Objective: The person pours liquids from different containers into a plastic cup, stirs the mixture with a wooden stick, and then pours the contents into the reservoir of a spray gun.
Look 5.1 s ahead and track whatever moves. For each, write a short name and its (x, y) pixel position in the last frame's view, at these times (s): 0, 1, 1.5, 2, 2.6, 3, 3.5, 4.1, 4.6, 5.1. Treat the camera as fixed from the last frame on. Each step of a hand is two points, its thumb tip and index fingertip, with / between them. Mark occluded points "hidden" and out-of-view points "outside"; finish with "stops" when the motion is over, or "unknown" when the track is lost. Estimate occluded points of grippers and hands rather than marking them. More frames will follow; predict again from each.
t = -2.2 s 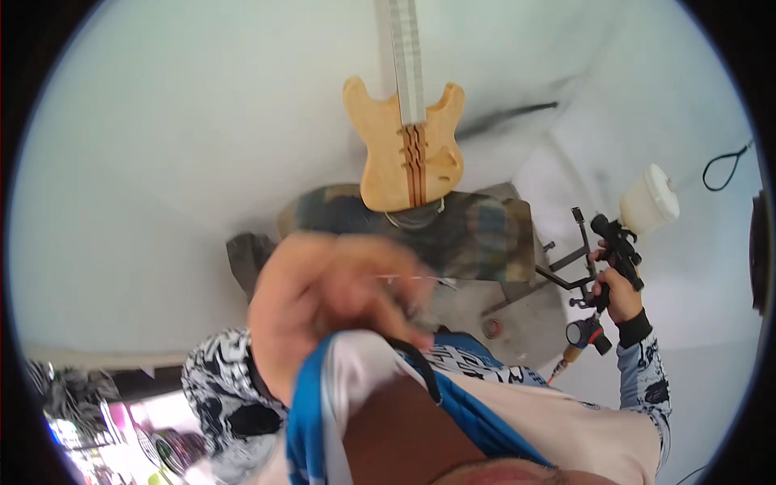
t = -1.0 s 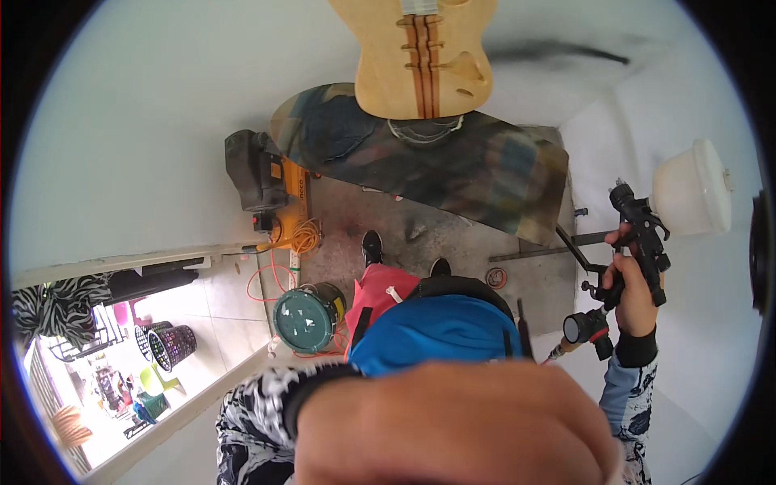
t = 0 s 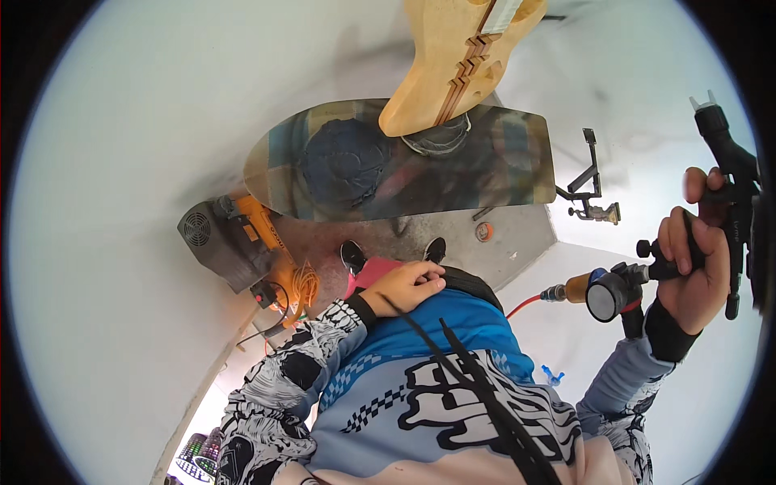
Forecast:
black spray gun with white cup: (740, 194) (643, 93) (632, 116) (601, 68) (529, 121) (495, 162) (469, 177) (604, 111) (607, 95) (616, 164)
left hand: (442, 286)/(441, 275) (441, 284)/(438, 273) (441, 285)/(436, 275) (439, 288)/(434, 278) (435, 294)/(433, 282) (435, 296)/(430, 289) (433, 298)/(426, 294) (447, 293)/(441, 281) (437, 289)/(435, 277) (360, 279)/(360, 261)
right hand: (699, 229)/(701, 170) (612, 136)/(599, 95) (607, 161)/(589, 111) (575, 125)/(554, 84) (515, 165)/(498, 142) (485, 187)/(476, 183) (466, 201)/(456, 194) (573, 169)/(560, 122) (567, 148)/(555, 111) (586, 206)/(580, 157)

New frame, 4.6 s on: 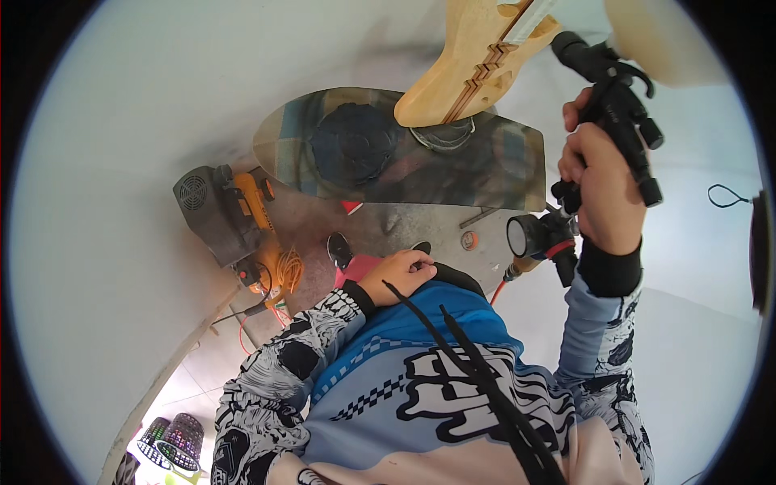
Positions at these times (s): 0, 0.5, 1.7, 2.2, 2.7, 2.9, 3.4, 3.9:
black spray gun with white cup: (612, 92) (615, 158) (564, 155) (573, 146) (589, 149) (579, 146) (572, 157) (571, 159)
left hand: (434, 272)/(431, 263) (364, 247)/(366, 230) (378, 286)/(374, 285) (376, 291)/(374, 292) (377, 294)/(376, 296) (377, 296)/(376, 295) (376, 296)/(375, 297) (386, 296)/(385, 300)
right hand: (578, 130)/(570, 101) (587, 190)/(584, 149) (550, 187)/(539, 158) (553, 176)/(546, 150) (566, 166)/(564, 145) (561, 166)/(558, 144) (552, 177)/(549, 157) (556, 187)/(550, 162)

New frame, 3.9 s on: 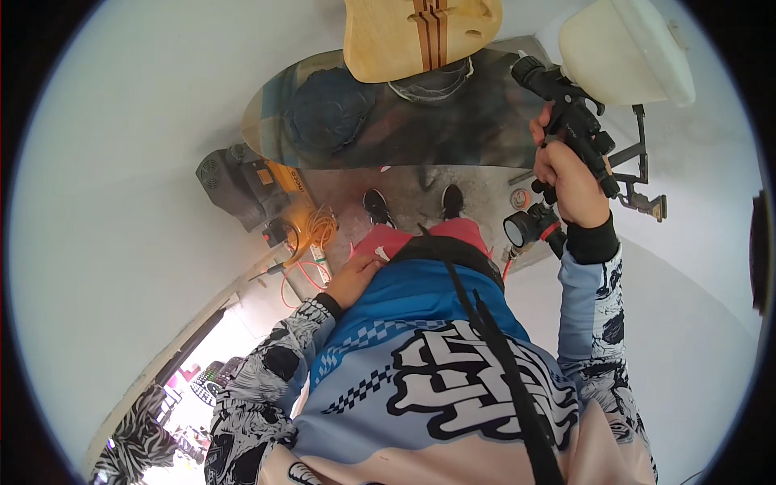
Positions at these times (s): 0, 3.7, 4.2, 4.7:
black spray gun with white cup: (571, 112) hidden (642, 98) outside
left hand: (376, 262)/(382, 265) (678, 275)/(711, 252) (381, 345)/(378, 331) (415, 371)/(400, 354)

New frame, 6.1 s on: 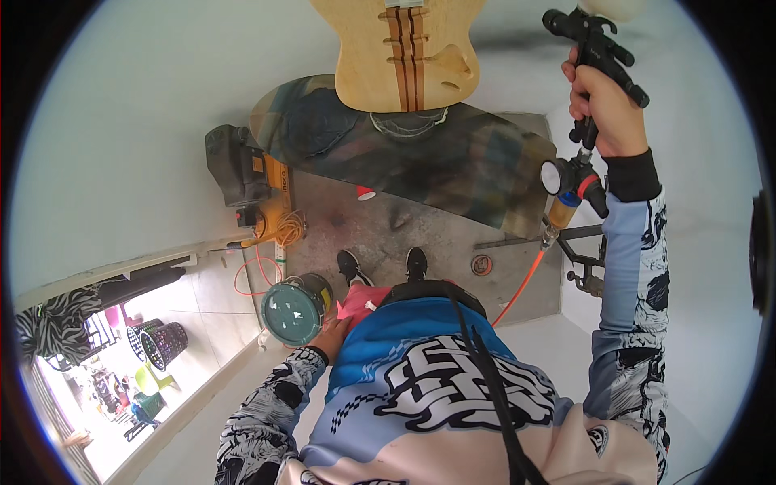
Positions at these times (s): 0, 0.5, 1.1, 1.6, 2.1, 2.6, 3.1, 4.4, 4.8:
black spray gun with white cup: (597, 51) (614, 63) (582, 95) (555, 123) (542, 150) (509, 167) (520, 166) (527, 149) (509, 151)
left hand: (345, 343)/(350, 315) (341, 347)/(349, 319) (349, 353)/(345, 324) (346, 357)/(346, 328) (343, 356)/(345, 332) (342, 355)/(345, 334) stops
right hand: (575, 77)/(564, 55) (591, 90)/(574, 69) (560, 111)/(551, 101) (538, 149)/(529, 134) (526, 169)/(521, 160) (495, 189)/(488, 177) (503, 185)/(502, 176) (506, 165)/(503, 155) (491, 173)/(482, 156)

